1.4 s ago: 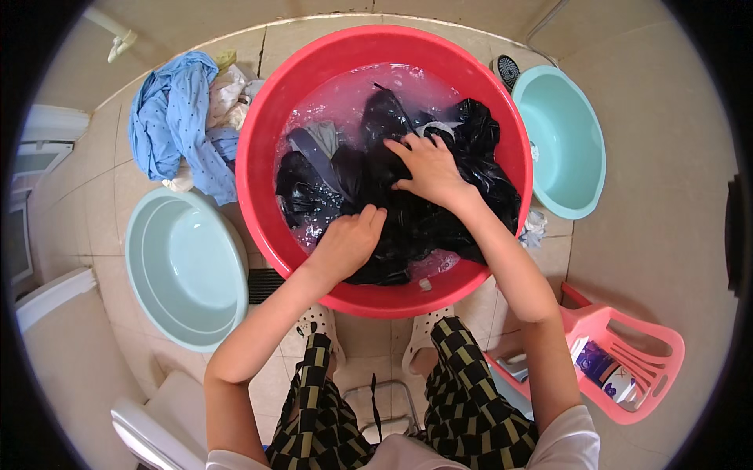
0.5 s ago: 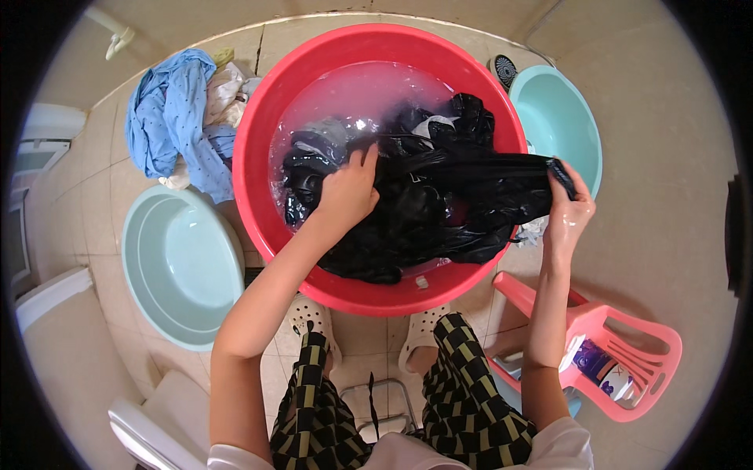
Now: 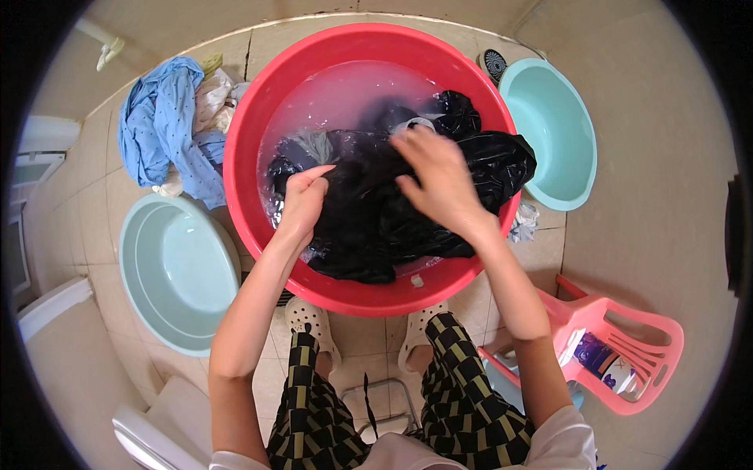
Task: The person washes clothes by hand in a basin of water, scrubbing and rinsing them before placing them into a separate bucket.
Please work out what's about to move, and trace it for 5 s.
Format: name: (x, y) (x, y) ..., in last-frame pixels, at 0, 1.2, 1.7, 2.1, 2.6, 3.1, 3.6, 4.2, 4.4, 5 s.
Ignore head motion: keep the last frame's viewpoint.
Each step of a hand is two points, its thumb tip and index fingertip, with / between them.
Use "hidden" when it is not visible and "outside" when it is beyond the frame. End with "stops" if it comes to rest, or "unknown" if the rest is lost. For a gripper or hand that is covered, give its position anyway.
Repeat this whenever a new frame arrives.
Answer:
wet black garment: (394, 200) (390, 201) (401, 193) (382, 194) (396, 182) (437, 177) (476, 133) (407, 175) (392, 191) (373, 198)
left hand: (327, 188)/(347, 169) (323, 175)/(303, 133) (344, 226)/(350, 202) (300, 210)/(300, 192) (308, 180)/(312, 151) (398, 163)/(397, 144) (461, 84)/(475, 50) (379, 190)/(393, 161) (355, 215)/(363, 199) (329, 191)/(322, 168)
right hand: (405, 177)/(401, 142) (410, 179)/(406, 176) (437, 137)/(433, 136) (388, 209)/(399, 184) (501, 144)/(491, 135) (552, 149)/(543, 129) (415, 171)/(429, 128) (473, 138)/(482, 91) (417, 158)/(398, 136) (387, 174)/(386, 133)

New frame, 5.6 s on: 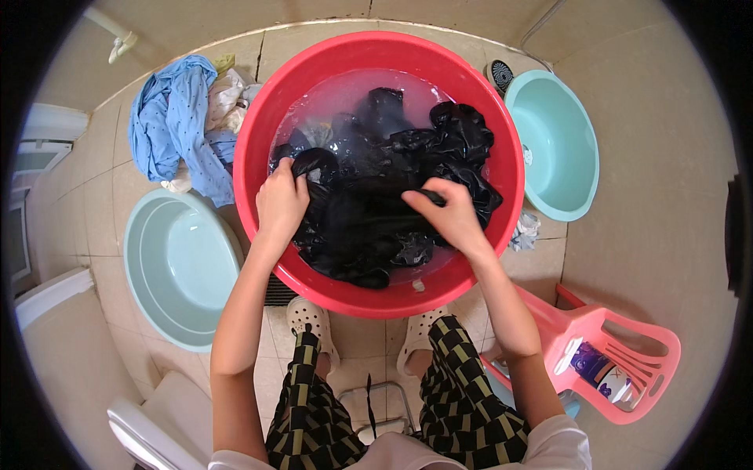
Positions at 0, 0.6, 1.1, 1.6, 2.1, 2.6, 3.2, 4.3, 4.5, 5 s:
wet black garment: (376, 206) (386, 200) (380, 194) (403, 189) (381, 190) (389, 203) (407, 176) (414, 187) (400, 192) (388, 200)
left hand: (300, 174)/(292, 163) (287, 191)/(291, 180) (284, 144)/(284, 142) (348, 209)/(345, 181) (378, 252)/(387, 230) (408, 286)/(411, 261) (426, 224)/(429, 196) (336, 193)/(355, 160) (370, 222)/(388, 193) (330, 224)/(333, 200)
right hand: (409, 198)/(418, 202) (467, 165)/(483, 154) (411, 203)/(402, 189) (498, 193)/(492, 181) (400, 195)/(413, 177) (429, 158)/(422, 157) (456, 162)/(438, 150) (522, 165)/(524, 141) (478, 164)/(482, 130) (444, 200)/(439, 186)

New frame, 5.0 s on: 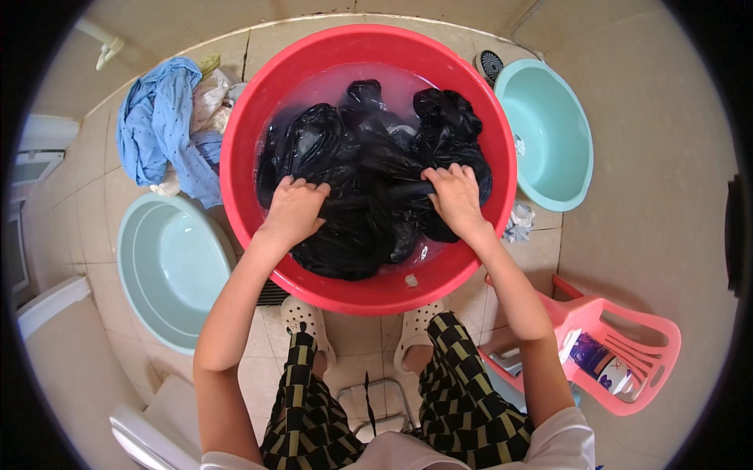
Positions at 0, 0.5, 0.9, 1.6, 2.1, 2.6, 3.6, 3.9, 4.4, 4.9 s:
wet black garment: (376, 194) (391, 198) (378, 194) (364, 194) (359, 189) (346, 191) (395, 193) (404, 211) (489, 197) (542, 177)
left hand: (320, 221)/(322, 196) (375, 186)/(389, 176) (348, 197)/(361, 180) (304, 174)/(301, 155) (335, 216)/(328, 177) (268, 153)/(265, 136) (403, 244)/(413, 214) (452, 274)/(463, 243) (404, 178)/(427, 146) (370, 230)/(372, 212)
right hand: (435, 193)/(428, 179) (457, 215)/(448, 200) (465, 208)/(456, 193) (459, 204)/(450, 187) (377, 204)/(371, 174) (398, 218)/(398, 205) (509, 213)/(510, 190) (466, 258)/(465, 203) (570, 226)/(588, 206) (632, 205)/(641, 185)

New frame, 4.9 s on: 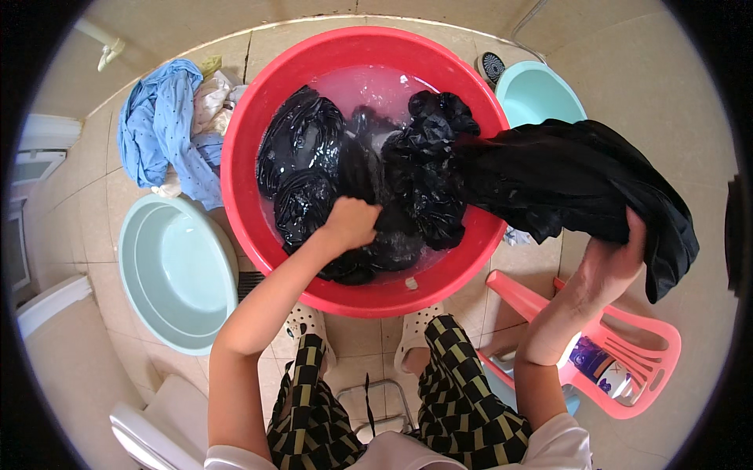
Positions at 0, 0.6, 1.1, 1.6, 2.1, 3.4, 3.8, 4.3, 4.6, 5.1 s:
wet black garment: (541, 182) (533, 160) (466, 110) (402, 175) (403, 199) (391, 206) (396, 202) (398, 193) (390, 192) (381, 200)
left hand: (370, 233)/(372, 215) (413, 147)/(418, 103) (404, 222)/(411, 196) (398, 245)/(399, 221) (380, 139)/(383, 122) (380, 134)/(371, 108) (370, 98)/(392, 103) (374, 115)/(391, 119) (378, 122)/(367, 108) (355, 119)/(371, 119)
right hand: (632, 210)/(641, 190) (618, 181)/(628, 164) (522, 91)/(518, 58) (398, 119)/(427, 95) (401, 148)/(410, 147) (408, 139)/(422, 118) (385, 115)/(395, 123) (402, 115)/(415, 125) (400, 125)/(415, 118) (369, 121)/(384, 119)

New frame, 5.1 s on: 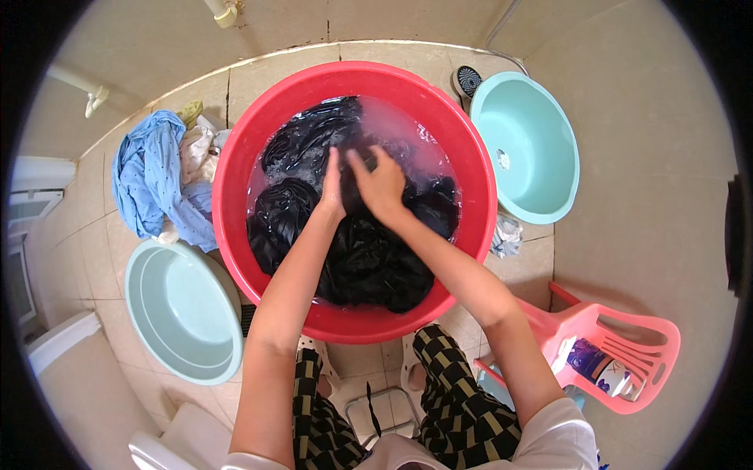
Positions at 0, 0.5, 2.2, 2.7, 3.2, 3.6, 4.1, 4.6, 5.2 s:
wet black garment: (371, 229) (375, 225) (365, 228) (356, 246) (344, 222) (350, 282) (374, 307) (361, 292) (375, 296)
left hand: (340, 151)/(356, 148) (349, 163)/(366, 158) (321, 165)/(351, 164) (316, 189)/(334, 189) (311, 131)/(348, 143) (293, 182)/(333, 176) (274, 267)/(315, 253) (319, 269)/(347, 259) (305, 238)/(338, 229)
right hand: (351, 156)/(366, 150) (359, 154)/(375, 159) (358, 170)/(368, 162) (323, 219)/(334, 210) (371, 160)/(375, 148) (306, 263)/(324, 243) (315, 338)/(325, 308) (363, 281)/(377, 277) (304, 335)/(311, 332)

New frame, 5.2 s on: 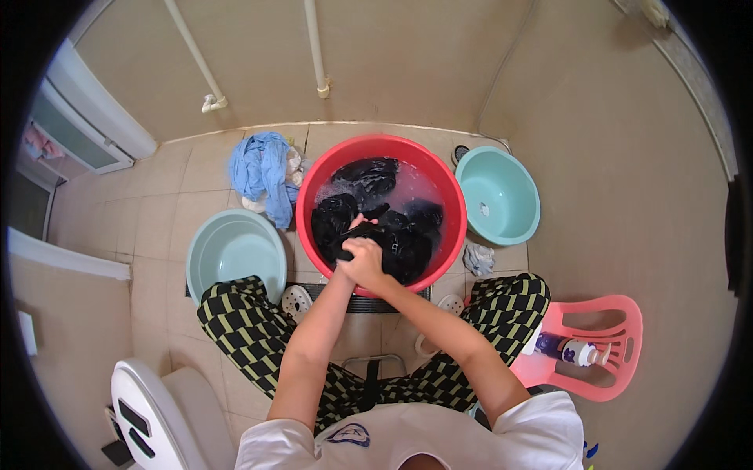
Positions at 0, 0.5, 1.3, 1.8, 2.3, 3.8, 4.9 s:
wet black garment: (382, 249) (377, 247) (375, 250) (387, 258) (383, 250) (384, 246) (395, 216)
left hand: (348, 219)/(366, 217) (357, 224)/(376, 223) (355, 240)/(374, 237) (355, 250)/(371, 251) (359, 241)/(375, 240) (355, 249)/(375, 248) (381, 230)/(373, 220)
right hand: (341, 256)/(345, 252) (382, 232)/(387, 226) (382, 245)/(388, 242) (349, 294)/(353, 287) (382, 248)/(390, 241) (361, 257)/(372, 253) (432, 179)/(419, 172)

